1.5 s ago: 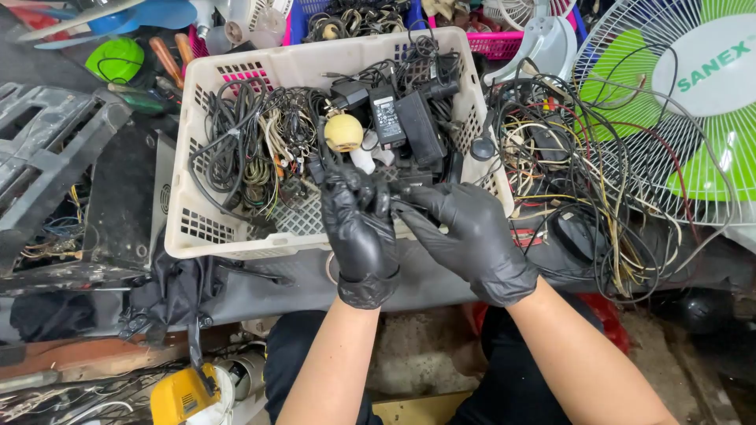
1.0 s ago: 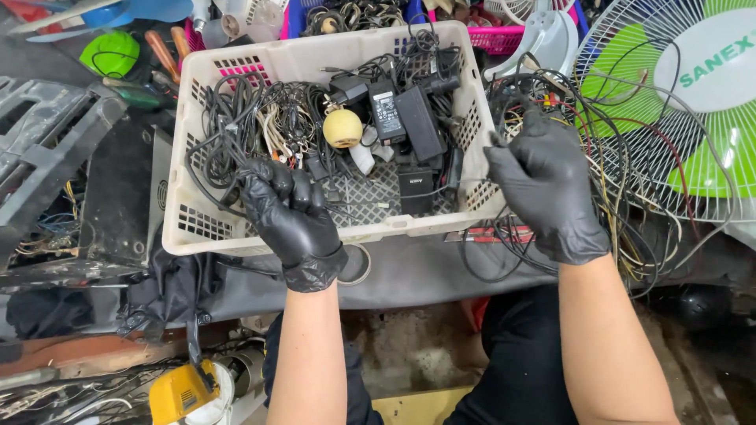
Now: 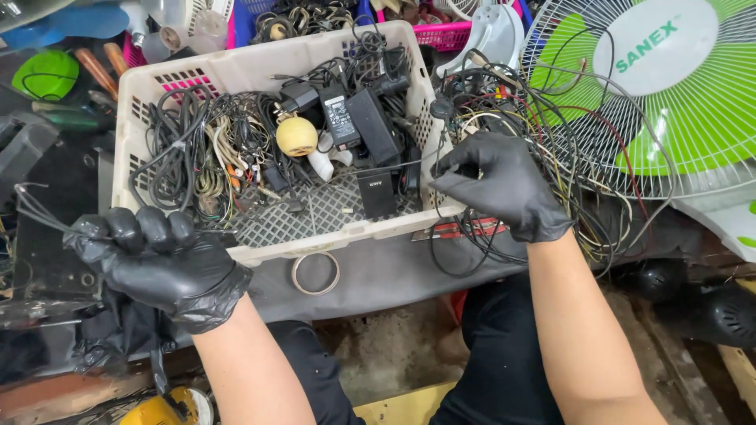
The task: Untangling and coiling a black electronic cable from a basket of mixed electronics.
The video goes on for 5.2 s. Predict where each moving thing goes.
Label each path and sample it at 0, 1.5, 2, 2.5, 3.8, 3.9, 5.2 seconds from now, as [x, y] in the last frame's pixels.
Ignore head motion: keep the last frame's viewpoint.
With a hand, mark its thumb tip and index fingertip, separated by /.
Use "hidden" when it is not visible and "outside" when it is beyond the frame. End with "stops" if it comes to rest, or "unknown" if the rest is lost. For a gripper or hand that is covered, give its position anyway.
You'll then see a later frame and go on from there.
thin black cable with plug: [148, 227] [336, 169] [372, 155] [374, 124] [294, 157] [310, 158] [312, 168]
left hand: [92, 227]/[111, 243] [341, 164]/[335, 164] [315, 166]/[300, 153] [280, 176]/[265, 156] [297, 169]/[283, 144] [318, 171]/[297, 143] [319, 166]/[311, 153]
right hand: [431, 178]/[439, 174] [374, 221]/[360, 213] [410, 158]/[395, 184] [408, 164]/[382, 165] [377, 140]/[364, 137] [356, 168]/[347, 165] [357, 173]/[340, 163]

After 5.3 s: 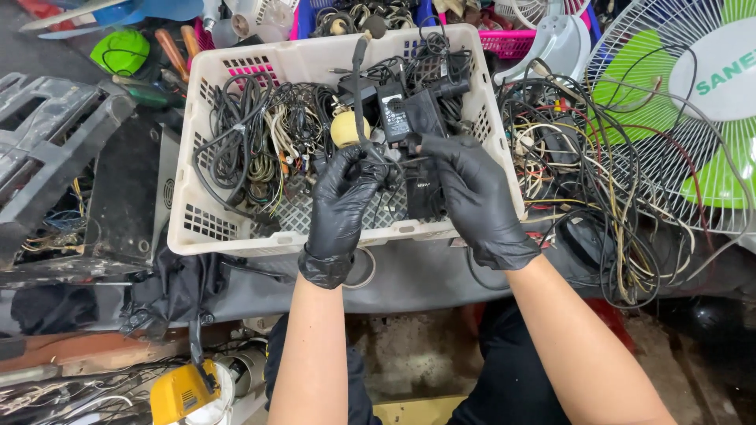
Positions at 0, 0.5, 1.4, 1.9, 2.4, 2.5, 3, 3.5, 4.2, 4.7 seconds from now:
thin black cable with plug: [380, 158] [407, 155] [410, 161] [390, 157] [345, 150] [333, 149] [309, 148] [327, 146] [285, 148] [213, 155]
left hand: [383, 156]/[376, 144] [418, 169]/[409, 148] [388, 175]/[394, 150] [376, 170]/[379, 140] [332, 166]/[334, 139] [322, 166]/[315, 137] [286, 169]/[281, 136] [309, 162]/[308, 135] [277, 172]/[267, 134] [211, 171]/[200, 143]
right hand: [438, 153]/[418, 140] [421, 166]/[424, 149] [439, 161]/[433, 146] [483, 146]/[442, 118] [496, 150]/[470, 97] [482, 149]/[468, 112] [608, 101]/[604, 76] [699, 95]/[674, 78] [738, 108]/[708, 105] outside/[723, 105]

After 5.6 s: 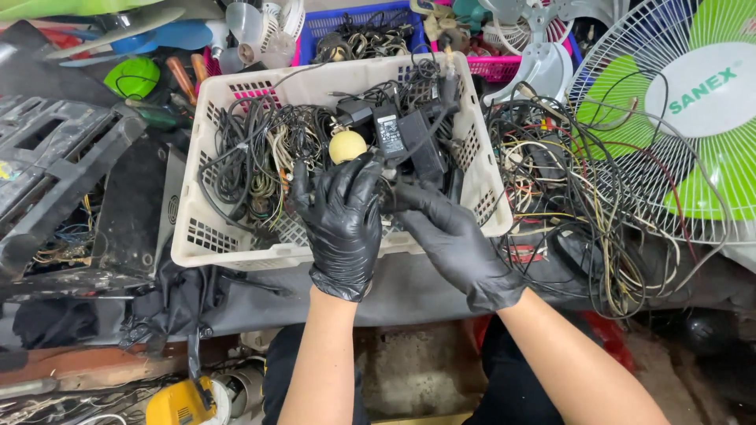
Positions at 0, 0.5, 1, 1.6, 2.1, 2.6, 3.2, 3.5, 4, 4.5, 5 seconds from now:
thin black cable with plug: [387, 177] [387, 171] [397, 187] [393, 192] [397, 190] [396, 191] [402, 195] [403, 196] [400, 199] [383, 191] [368, 183]
left hand: [372, 179]/[381, 155] [367, 197]/[371, 170] [405, 203]/[401, 163] [399, 208]/[398, 199] [387, 194]/[386, 181] [400, 192]/[396, 177] [402, 191]/[401, 181] [401, 200]/[404, 187] [410, 197]/[415, 183] [375, 177]/[379, 172] [355, 175]/[354, 168]
right hand: [402, 211]/[386, 193] [429, 152]/[423, 153] [419, 173]/[409, 194] [415, 186]/[400, 184] [425, 184]/[414, 190] [414, 184]/[408, 176] [412, 184]/[409, 184] [411, 188]/[411, 179] [408, 186]/[407, 177] [407, 185]/[403, 178] [386, 197]/[385, 190]

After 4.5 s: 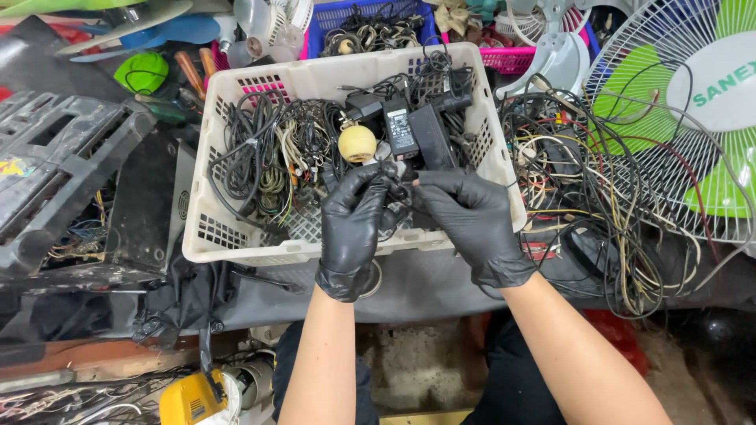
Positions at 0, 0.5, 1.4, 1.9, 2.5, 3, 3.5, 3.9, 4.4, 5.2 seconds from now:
thin black cable with plug: [395, 189] [380, 181] [417, 188] [418, 187] [415, 203] [429, 202] [395, 201] [369, 199] [371, 201] [403, 191]
left hand: [386, 175]/[390, 170] [366, 173]/[365, 166] [414, 192]/[418, 174] [416, 197]/[424, 186] [422, 203]/[432, 198] [423, 204]/[432, 200] [385, 192]/[397, 176] [335, 168]/[343, 163] [333, 167]/[341, 167] [383, 198]/[389, 177]
right hand: [420, 184]/[415, 176] [398, 195]/[397, 189] [423, 182]/[427, 189] [439, 168]/[429, 151] [422, 202]/[412, 181] [444, 166]/[435, 178] [438, 168]/[435, 159] [388, 206]/[377, 195] [389, 199]/[385, 200] [415, 198]/[409, 184]

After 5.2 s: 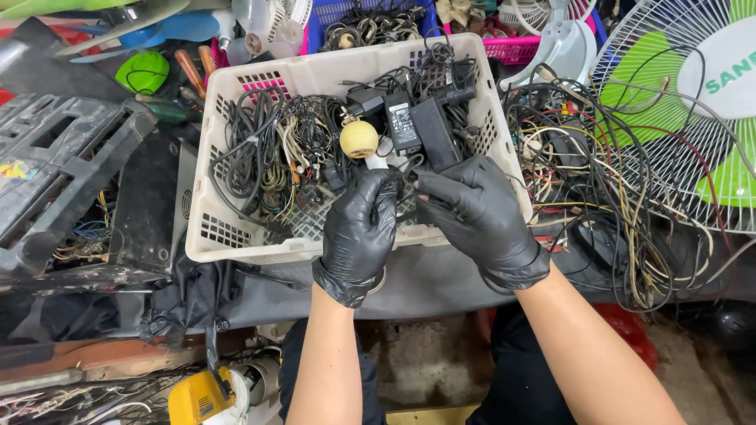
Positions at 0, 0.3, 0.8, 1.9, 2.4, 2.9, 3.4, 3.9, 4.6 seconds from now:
thin black cable with plug: [406, 187] [416, 190] [412, 186] [409, 186] [406, 177] [402, 183] [398, 181] [383, 179] [354, 188]
left hand: [386, 195]/[393, 173] [406, 201]/[413, 186] [405, 205]/[416, 193] [405, 199]/[412, 174] [396, 202]/[407, 190] [395, 207]/[403, 187] [391, 196]/[400, 177] [386, 184]/[398, 172] [333, 180]/[330, 156]
right hand: [419, 194]/[413, 180] [425, 181]/[415, 164] [422, 177]/[411, 176] [420, 162]/[421, 161] [418, 166]/[421, 174] [415, 167]/[418, 179] [405, 174]/[401, 175] [401, 181]/[383, 154] [388, 185]/[380, 181]

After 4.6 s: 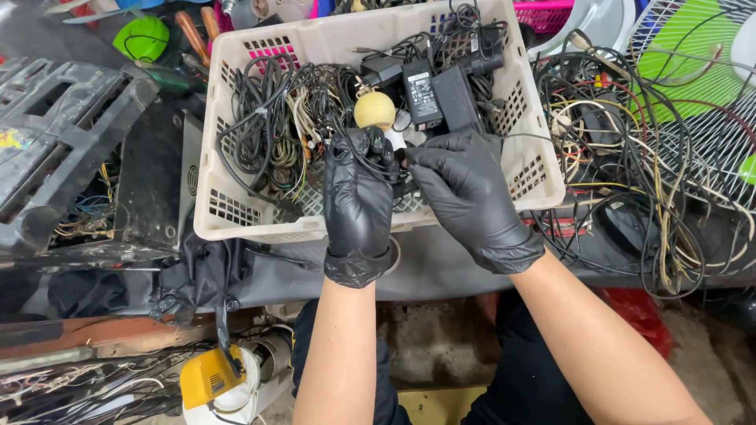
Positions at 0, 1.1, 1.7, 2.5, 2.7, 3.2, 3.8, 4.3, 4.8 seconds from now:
thin black cable with plug: [376, 163] [367, 169] [376, 179] [367, 181] [358, 189] [356, 202] [388, 181] [389, 176] [398, 168]
left hand: [352, 154]/[349, 127] [314, 157]/[313, 155] [324, 159]/[321, 168] [304, 160]/[348, 181] [297, 168]/[328, 189] [325, 165]/[302, 129] [367, 170]/[354, 141] [347, 163]/[364, 151] [381, 162]/[393, 163]
right hand: [414, 159]/[406, 155] [374, 182]/[368, 184] [385, 186]/[383, 187] [382, 194]/[375, 192] [382, 188]/[371, 188] [401, 237]/[408, 232] [406, 182]/[408, 186] [410, 181]/[403, 187] [425, 167]/[420, 151]

